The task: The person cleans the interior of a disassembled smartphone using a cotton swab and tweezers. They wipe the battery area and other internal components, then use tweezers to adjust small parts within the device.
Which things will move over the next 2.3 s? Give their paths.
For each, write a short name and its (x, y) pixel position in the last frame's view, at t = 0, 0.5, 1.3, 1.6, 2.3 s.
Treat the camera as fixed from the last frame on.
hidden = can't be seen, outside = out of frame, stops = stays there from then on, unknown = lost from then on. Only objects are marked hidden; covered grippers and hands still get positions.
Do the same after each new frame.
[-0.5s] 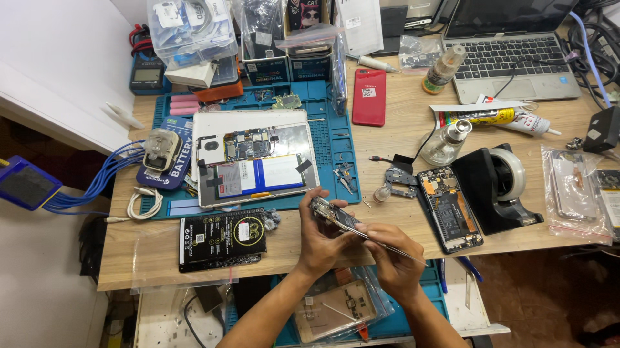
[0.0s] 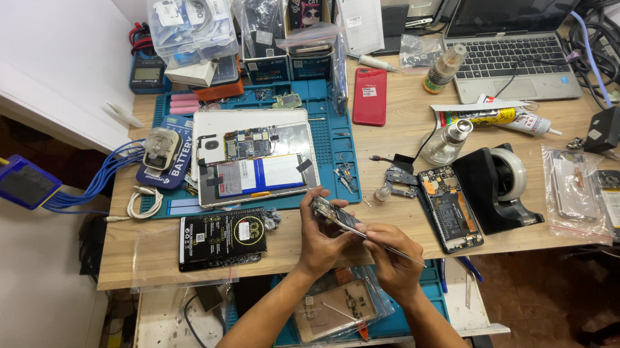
metal tweezers: (379, 243) (386, 252) (393, 235) (392, 232) (382, 243)

